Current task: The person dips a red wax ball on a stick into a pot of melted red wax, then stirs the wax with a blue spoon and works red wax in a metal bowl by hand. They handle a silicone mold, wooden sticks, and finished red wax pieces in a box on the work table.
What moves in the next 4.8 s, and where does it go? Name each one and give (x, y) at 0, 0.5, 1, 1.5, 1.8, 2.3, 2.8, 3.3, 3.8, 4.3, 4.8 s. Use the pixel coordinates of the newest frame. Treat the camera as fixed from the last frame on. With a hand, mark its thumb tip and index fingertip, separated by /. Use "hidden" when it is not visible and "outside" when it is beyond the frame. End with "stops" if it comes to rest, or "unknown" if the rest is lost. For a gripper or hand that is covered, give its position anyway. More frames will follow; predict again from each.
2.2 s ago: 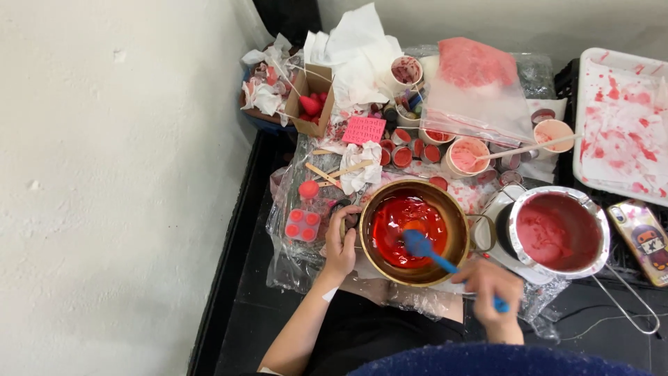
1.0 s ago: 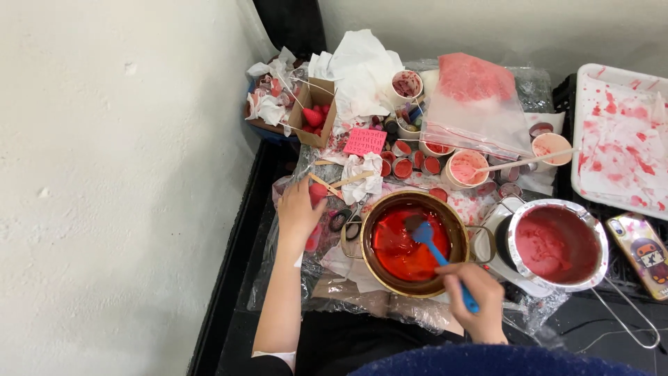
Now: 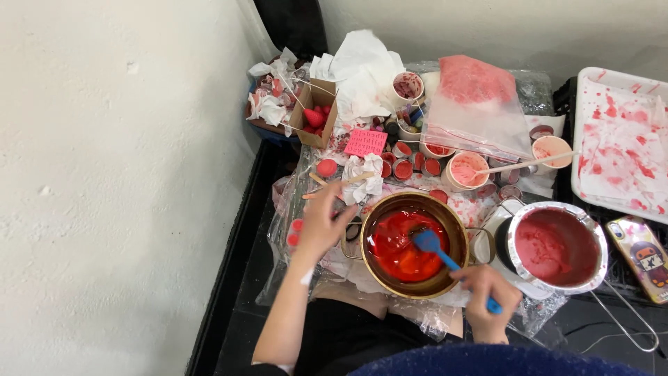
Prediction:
blue silicone spatula: (450, 262) (433, 276) (440, 252) (446, 274) (445, 280) (438, 256) (439, 280) (423, 262) (427, 272) stops
left hand: (357, 208)/(347, 184) (355, 233)/(359, 219) (358, 236)/(358, 219) (358, 240)/(359, 218) (364, 241)/(358, 218) (363, 241)/(358, 219) stops
right hand: (482, 272)/(467, 287) (449, 282)/(438, 285) (470, 263)/(457, 275) (476, 276)/(465, 295) (472, 280)/(464, 302) (452, 265)/(447, 266) (463, 282)/(459, 301) (424, 307)/(435, 294) (599, 314)/(620, 314) (599, 300)/(616, 285) (594, 295)/(620, 281)

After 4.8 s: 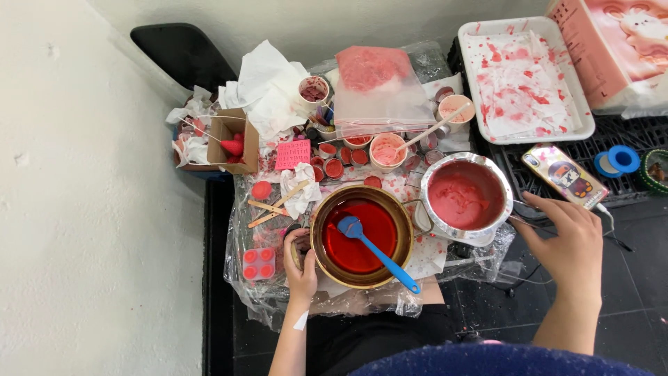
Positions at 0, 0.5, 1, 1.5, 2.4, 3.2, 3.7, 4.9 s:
blue silicone spatula: (379, 254) (379, 254) (379, 254) (374, 239) (415, 248) (402, 240) (404, 213) (371, 240)
right hand: (516, 221)/(531, 201) (520, 229)/(540, 209) (400, 290)/(401, 257) (389, 254)/(387, 245) (427, 245)/(421, 249) (401, 249)/(415, 248) (406, 217)/(413, 210) (380, 259)/(386, 257)

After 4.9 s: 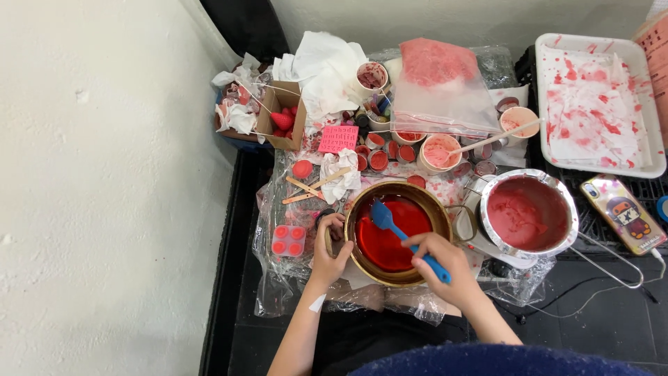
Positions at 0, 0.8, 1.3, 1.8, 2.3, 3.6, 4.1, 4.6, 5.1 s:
blue silicone spatula: (407, 240) (421, 259) (413, 257) (418, 245) (409, 255) (402, 248) stops
wooden craft stick: (305, 187) (305, 187) (305, 187) (305, 187) (305, 187) hidden (315, 200) (300, 190) (301, 190)
left hand: (351, 243)/(340, 225) (345, 240)/(339, 224) (346, 240)/(340, 225) (345, 240)/(339, 224) (344, 240)/(338, 224) (321, 190)/(319, 180) (302, 192)/(300, 195) (290, 196)/(287, 194) (298, 207)/(295, 201)
right hand: (415, 261)/(421, 260) (441, 256)/(438, 271) (423, 266)/(419, 264) (427, 252)/(421, 252) (422, 266)/(419, 264) (405, 301)/(399, 268) (406, 277)/(404, 259) (405, 273)/(402, 256) (403, 272)/(400, 258)

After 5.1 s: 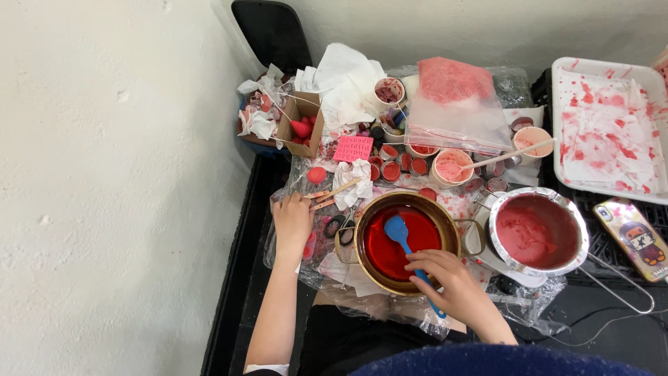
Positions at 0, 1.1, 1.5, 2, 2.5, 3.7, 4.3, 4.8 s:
wooden craft stick: (339, 189) (346, 199) (349, 203) (433, 236) (567, 243) (553, 216) (547, 229) (562, 243)
red-stained wooden craft stick: (322, 205) (327, 200) (308, 212) stops
left hand: (312, 210)/(309, 204) (330, 198)/(325, 195) (353, 203)/(353, 205) (399, 245)/(402, 246) (455, 249)/(452, 234) (484, 220)/(495, 192) (487, 224)/(490, 201) (483, 224)/(488, 203)
right hand: (413, 281)/(411, 266) (414, 282)/(411, 269) (420, 262)/(417, 242) (463, 224)/(452, 222) (579, 245)/(573, 238) (564, 219)/(561, 213) (561, 232)/(553, 228) (585, 238)/(579, 236)

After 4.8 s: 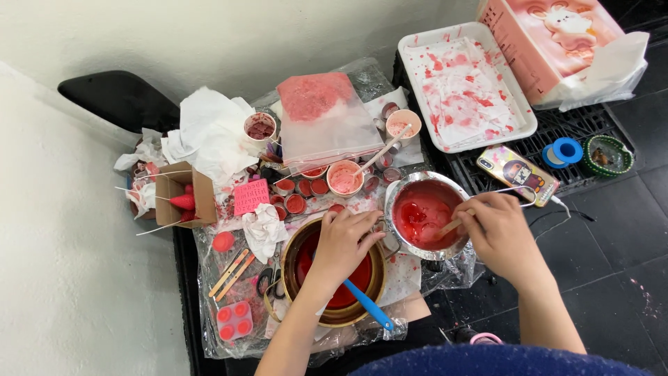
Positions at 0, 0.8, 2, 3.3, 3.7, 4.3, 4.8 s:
wooden craft stick: (450, 227) (448, 213) (419, 212) (445, 193) (440, 193) (421, 203) (448, 200)
right hand: (463, 216)/(460, 215) (457, 215)/(455, 210) (430, 204)/(425, 202) (456, 184)/(459, 184) (446, 184)/(447, 183) (434, 195)/(431, 193) (453, 190)/(458, 192)

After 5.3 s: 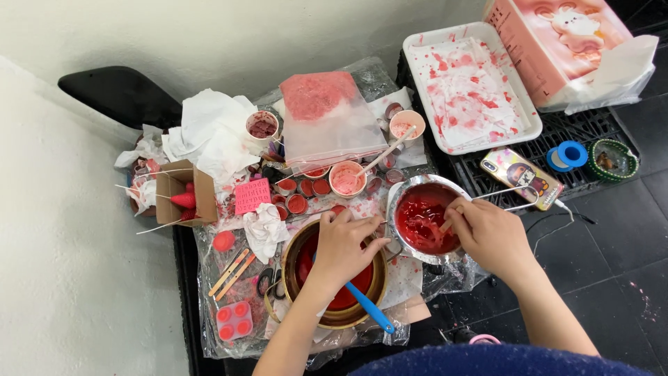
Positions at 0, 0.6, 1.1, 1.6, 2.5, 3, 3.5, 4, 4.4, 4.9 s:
wooden craft stick: (446, 226) (440, 227) (425, 224) (442, 224) (449, 243) (449, 235) (453, 212) (464, 218) stops
right hand: (451, 214)/(451, 214) (448, 219)/(445, 216) (439, 224)/(433, 218) (452, 221)/(447, 220) (473, 256)/(463, 244) (461, 246)/(458, 235) (468, 215)/(471, 212) (479, 204)/(483, 214) (478, 203)/(481, 210) (474, 204)/(480, 209)

